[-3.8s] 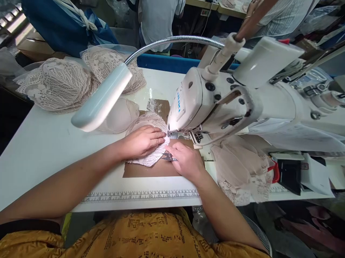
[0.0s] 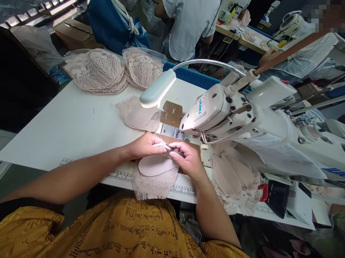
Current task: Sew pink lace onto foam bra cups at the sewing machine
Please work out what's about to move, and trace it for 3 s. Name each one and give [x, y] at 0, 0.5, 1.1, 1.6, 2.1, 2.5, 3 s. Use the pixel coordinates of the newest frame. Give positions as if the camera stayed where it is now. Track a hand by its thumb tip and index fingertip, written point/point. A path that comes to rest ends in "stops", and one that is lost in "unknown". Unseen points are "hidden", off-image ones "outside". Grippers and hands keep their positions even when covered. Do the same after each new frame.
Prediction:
pink lace-covered foam bra cup: [156, 168] [155, 169] [154, 168] [176, 184] [173, 183] stops
pink lace-covered foam bra cup: [139, 115] [139, 115] [135, 109] [138, 143] [138, 149] [139, 155] [142, 156]
small metal thread snips: [176, 150] [172, 150] [177, 158] [187, 166] [163, 140] [164, 137] [170, 138]
left hand: [169, 151]/[169, 153] [168, 152]/[164, 157] [156, 128]/[155, 125] [147, 128]/[147, 129] [146, 136]/[153, 131] [149, 139]/[158, 131] [156, 141]/[156, 141]
right hand: [171, 152]/[168, 147] [169, 152]/[167, 148] [170, 157]/[168, 146] [183, 166]/[178, 168] [154, 141]/[157, 145] [155, 140]/[157, 138] [161, 137]/[161, 132]

